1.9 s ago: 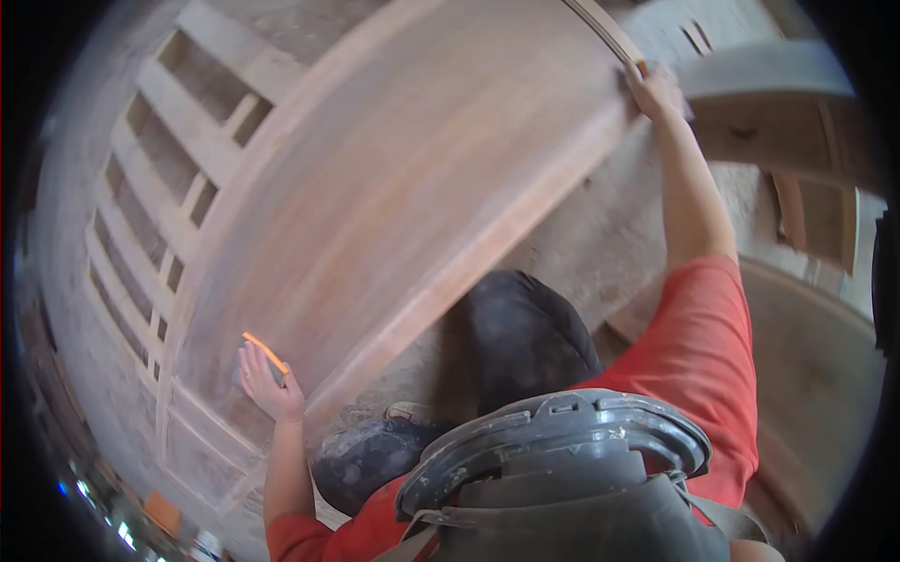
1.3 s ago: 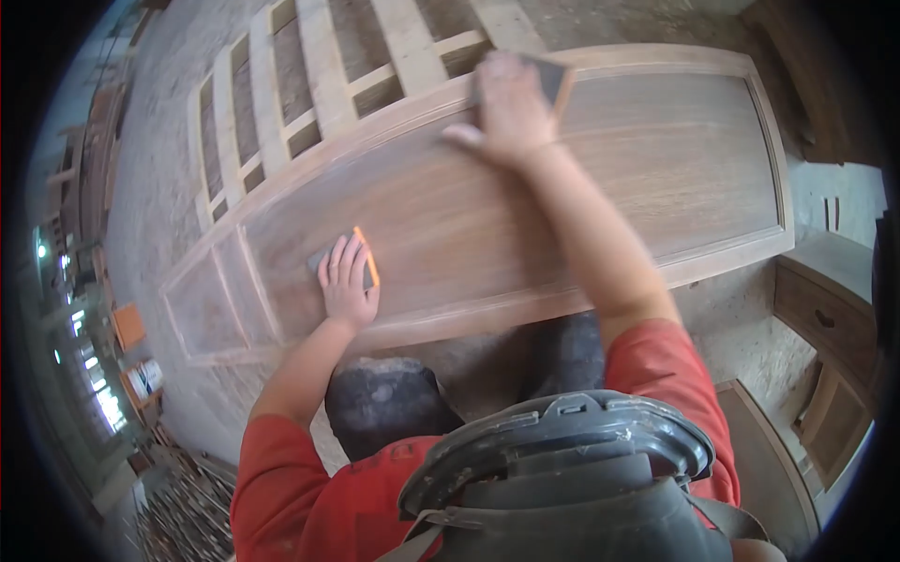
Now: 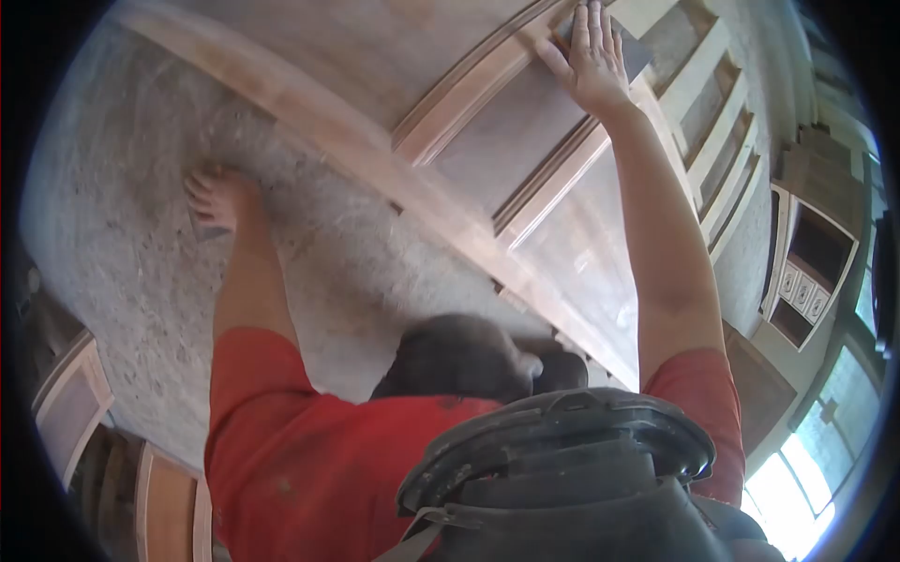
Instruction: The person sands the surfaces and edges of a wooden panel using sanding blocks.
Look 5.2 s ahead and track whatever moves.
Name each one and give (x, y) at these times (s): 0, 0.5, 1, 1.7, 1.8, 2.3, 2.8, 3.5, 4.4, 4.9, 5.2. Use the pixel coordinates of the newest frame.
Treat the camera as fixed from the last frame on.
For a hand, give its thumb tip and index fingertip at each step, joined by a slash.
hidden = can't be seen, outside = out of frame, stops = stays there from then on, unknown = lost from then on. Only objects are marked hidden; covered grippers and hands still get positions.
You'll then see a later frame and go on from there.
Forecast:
long framed wooden panel: (499, 140) (499, 140) (499, 140) (499, 140) (499, 140) (499, 140) (499, 140) (499, 140) (731, 416) (745, 344) (764, 344)
gray and orange sanding block: (607, 51) (518, 55) (460, 186) (170, 15) (162, 8) (268, 66) hidden hidden (732, 420) (791, 368) (769, 396)
gray and orange sanding block: (210, 218) (208, 216) (208, 214) (209, 215) (207, 214) (206, 213) (202, 211) (489, 201) (758, 374) (822, 325) (823, 329)
left hand: (221, 166)/(192, 173) (222, 164)/(195, 171) (220, 166)/(195, 171) (228, 172)/(195, 176) (228, 172)/(195, 175) (228, 168)/(197, 171) (210, 166)/(187, 164) (496, 233)/(535, 212) (730, 402)/(767, 365) (786, 326)/(822, 316) (789, 333)/(822, 321)
right hand: (536, 47)/(585, 7) (483, 50)/(468, 21) (435, 244)/(406, 181) (167, 47)/(139, 31) (155, 39)/(130, 25) (277, 118)/(247, 111) (612, 333)/(617, 314) (607, 359)/(624, 349) (725, 426)/(740, 418) (777, 370)/(793, 364) (767, 385)/(779, 386)

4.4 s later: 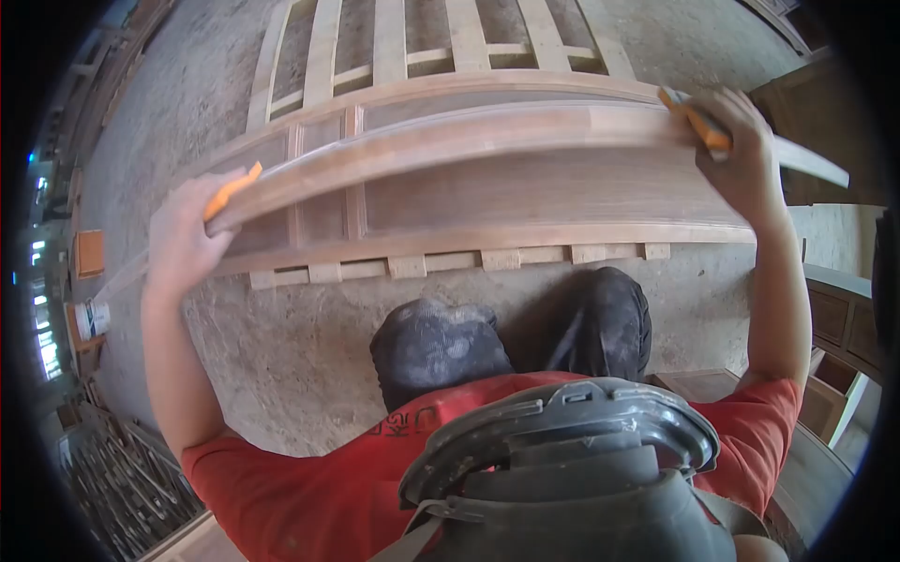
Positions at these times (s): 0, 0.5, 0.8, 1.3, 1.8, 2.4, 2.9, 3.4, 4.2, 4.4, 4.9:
long framed wooden panel: (457, 136) (499, 82) (495, 50) (507, 51) (517, 87) (581, 91) (574, 90) (590, 115) (614, 119) (612, 113) (610, 112)
gray and orange sanding block: (700, 121) outside (748, 36) (750, 25) (827, 95) (837, 117) (855, 142) (843, 126) (831, 102) (836, 108) (835, 114)
gray and orange sanding block: (229, 192) (274, 47) (304, 15) (333, 2) outside (717, 15) stops
left hand: (222, 228)/(237, 175) (328, 65)/(288, 34) (367, 36)/(317, 7) (368, 18)/outside (403, 20)/(347, 5) (728, 55)/(720, 26) (723, 47)/(713, 19) stops
right hand: (715, 141)/(696, 99) (468, 18)/outside (723, 32)/(726, 7) (716, 28)/(720, 11) (819, 94)/(822, 87) (823, 97)/(826, 90) unknown

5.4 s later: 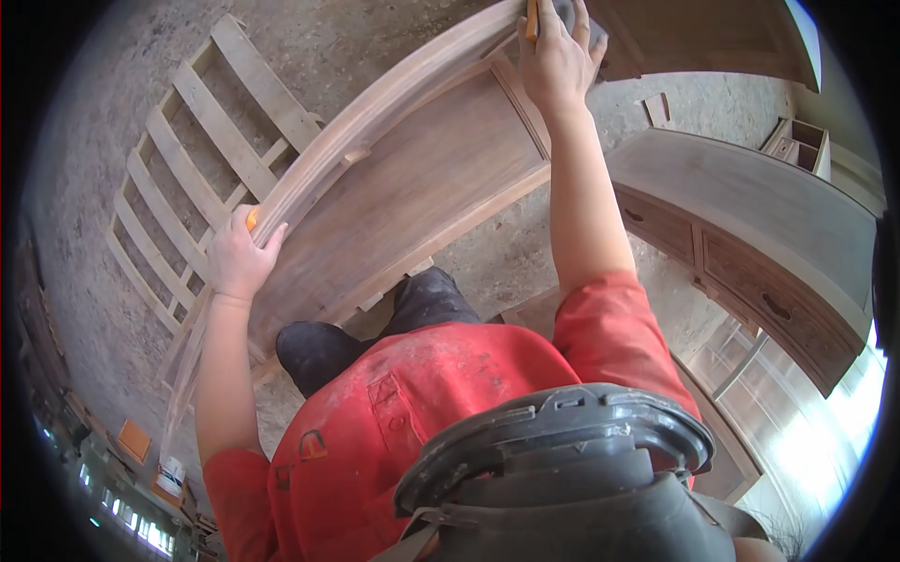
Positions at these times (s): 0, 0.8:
right hand: (528, 27)/outside (546, 9)/outside

